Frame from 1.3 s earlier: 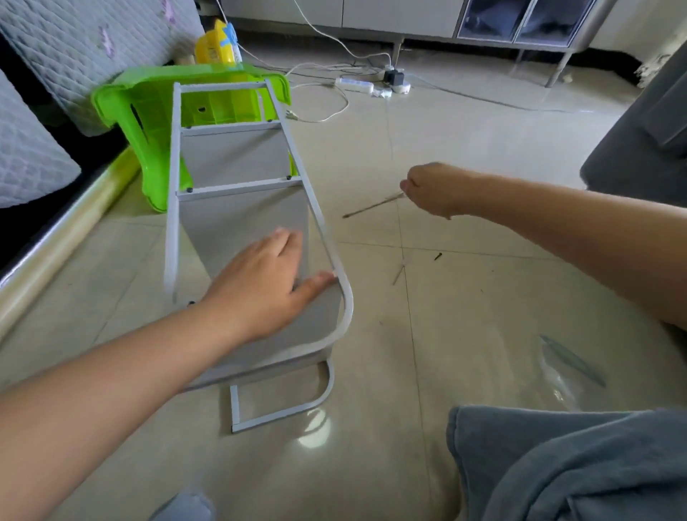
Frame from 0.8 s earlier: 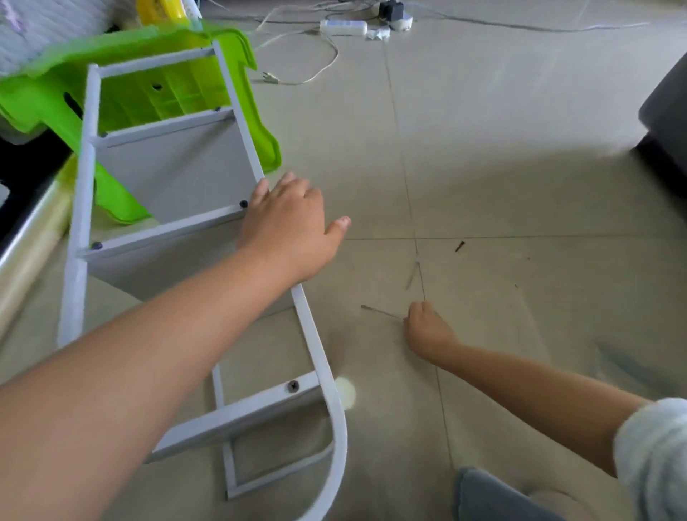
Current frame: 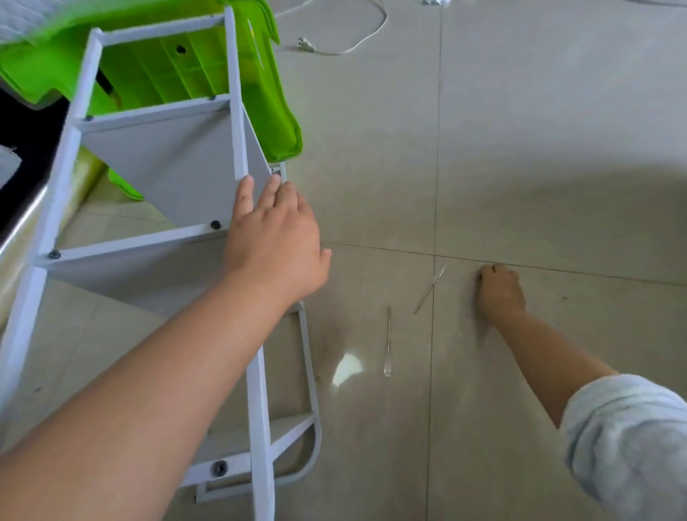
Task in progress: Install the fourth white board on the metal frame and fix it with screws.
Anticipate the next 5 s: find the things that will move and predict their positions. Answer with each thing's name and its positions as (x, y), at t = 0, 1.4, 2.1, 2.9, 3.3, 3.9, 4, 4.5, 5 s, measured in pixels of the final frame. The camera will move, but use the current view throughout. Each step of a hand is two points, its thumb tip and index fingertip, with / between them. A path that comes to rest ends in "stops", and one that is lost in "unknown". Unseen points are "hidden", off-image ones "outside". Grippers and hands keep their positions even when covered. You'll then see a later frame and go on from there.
white metal-frame shelf: (166, 274) (137, 355) (163, 322) (164, 346) (149, 345) (150, 347) (156, 343) (158, 339) (173, 348)
black screw: hidden (29, 446) (89, 447) (98, 487) outside (108, 490) (100, 496) outside outside
left hand: (328, 239)/(296, 179) outside/(50, 407) (39, 465)/(64, 440) outside/(109, 405) outside/(71, 383) outside/(60, 382) outside/(61, 379) outside/(64, 373) outside/(67, 360)
right hand: (490, 278)/(487, 276) (61, 415)/(52, 404) (102, 415)/(111, 410) (111, 481)/(129, 459) outside/(80, 506) (151, 472)/(118, 502) (148, 472)/(120, 503) outside/(81, 487) (237, 315)/(289, 306)

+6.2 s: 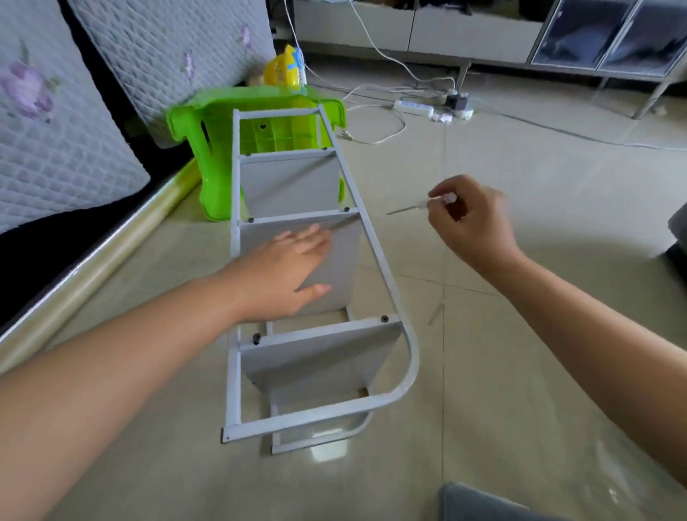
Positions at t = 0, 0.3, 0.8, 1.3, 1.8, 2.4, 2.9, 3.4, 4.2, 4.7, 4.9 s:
clear-handled screwdriver: (423, 204) (300, 281) (271, 296) (256, 304) (268, 298) (243, 307) (250, 306) (251, 300) (240, 308) (239, 315) (242, 302)
left hand: (343, 278)/(335, 229) (233, 379)/(253, 268) (228, 385)/(239, 281) (235, 380)/(249, 278) (235, 382)/(248, 280) (227, 387)/(239, 278) (232, 384)/(243, 277) (230, 388)/(246, 280) (225, 403)/(247, 279) stops
right hand: (433, 196)/(428, 196) (310, 236)/(316, 245) (271, 256)/(281, 262) (255, 256)/(273, 260) (262, 254)/(278, 260) (226, 279)/(250, 277) (235, 270)/(263, 272) (229, 266)/(271, 268) (217, 285)/(232, 267) (206, 285)/(240, 269) (235, 277)/(251, 275)

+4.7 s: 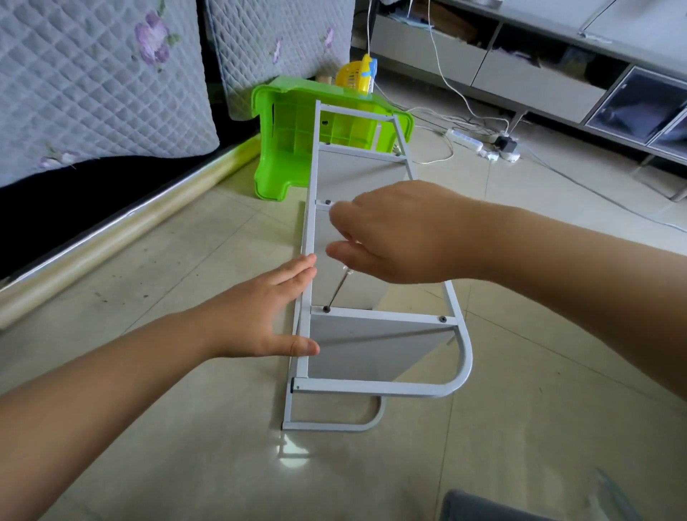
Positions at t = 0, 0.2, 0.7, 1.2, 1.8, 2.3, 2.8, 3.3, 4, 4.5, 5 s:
white metal-frame shelf: (363, 263) (364, 260) (364, 261) (366, 263) (367, 262) (369, 264) (370, 262) (371, 263) (370, 263) (374, 263) (385, 257)
clear-handled screwdriver: (345, 277) (349, 266) (347, 273) (350, 281) (351, 285) (354, 294) (361, 283) (364, 283) (367, 293) (436, 243) (458, 360)
left hand: (322, 352)/(327, 253) (322, 351)/(327, 253) (323, 361)/(326, 251) (323, 354)/(325, 252) (324, 358)/(330, 251) (322, 358)/(329, 250) (322, 357)/(328, 250) (323, 356)/(326, 250) (323, 354)/(328, 249) (343, 329)/(326, 245) (466, 287)/(451, 242)
right hand: (324, 244)/(355, 237) (351, 243)/(359, 246) (345, 260)/(346, 258) (342, 257)/(363, 247) (348, 245)/(362, 253) (345, 265)/(362, 268) (352, 268)/(360, 259) (356, 278)/(361, 266) (359, 267)/(397, 275) (434, 226)/(446, 260) (466, 373)/(463, 375)

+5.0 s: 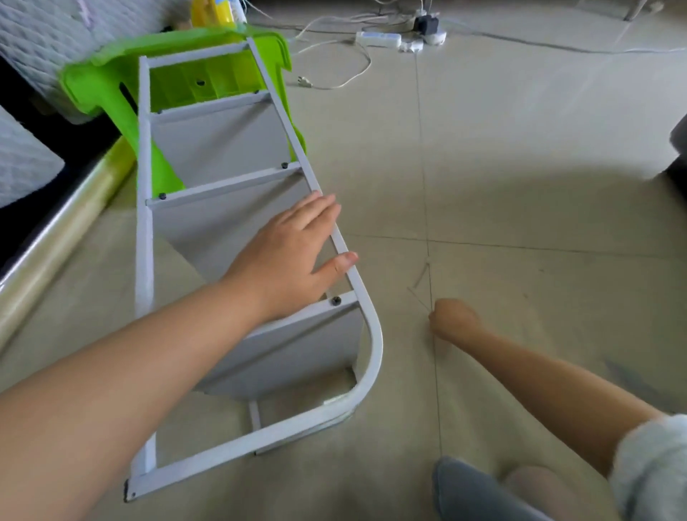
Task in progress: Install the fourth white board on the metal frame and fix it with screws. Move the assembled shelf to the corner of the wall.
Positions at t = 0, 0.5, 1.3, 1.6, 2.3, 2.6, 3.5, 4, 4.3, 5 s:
white metal-frame shelf: (247, 252) (235, 240) (223, 184) (168, 111) hidden hidden outside outside outside outside
left hand: (357, 256)/(342, 190) (322, 234)/(314, 208) (212, 384)/(206, 367) (5, 510)/(134, 304) unknown
right hand: (439, 315)/(438, 316) (403, 247)/(399, 252) (332, 432)/(352, 405) (286, 432)/(340, 401) unknown

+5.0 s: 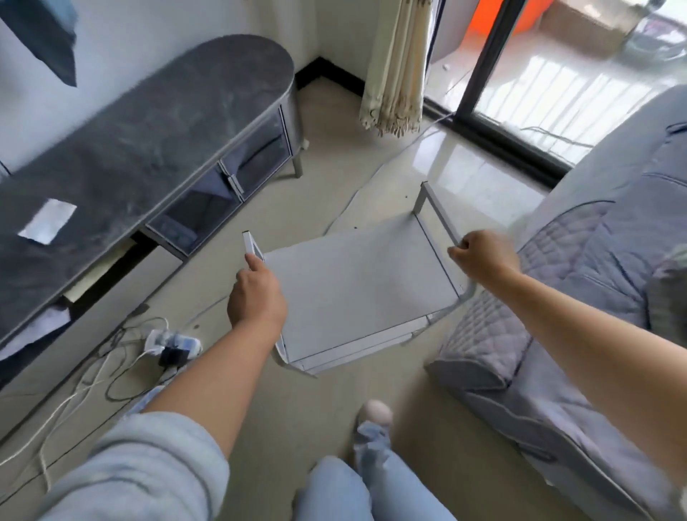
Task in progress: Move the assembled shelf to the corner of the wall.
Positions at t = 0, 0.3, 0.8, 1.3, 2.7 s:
white metal-frame shelf: (360, 290) (353, 159) (351, 45) outside outside
left hand: (261, 286)/(244, 258) (272, 159)/(258, 130) (290, 52)/(280, 49) (299, 8)/outside outside
right hand: (457, 247)/(466, 262) (437, 125)/(442, 133) (411, 17)/(415, 20) outside outside

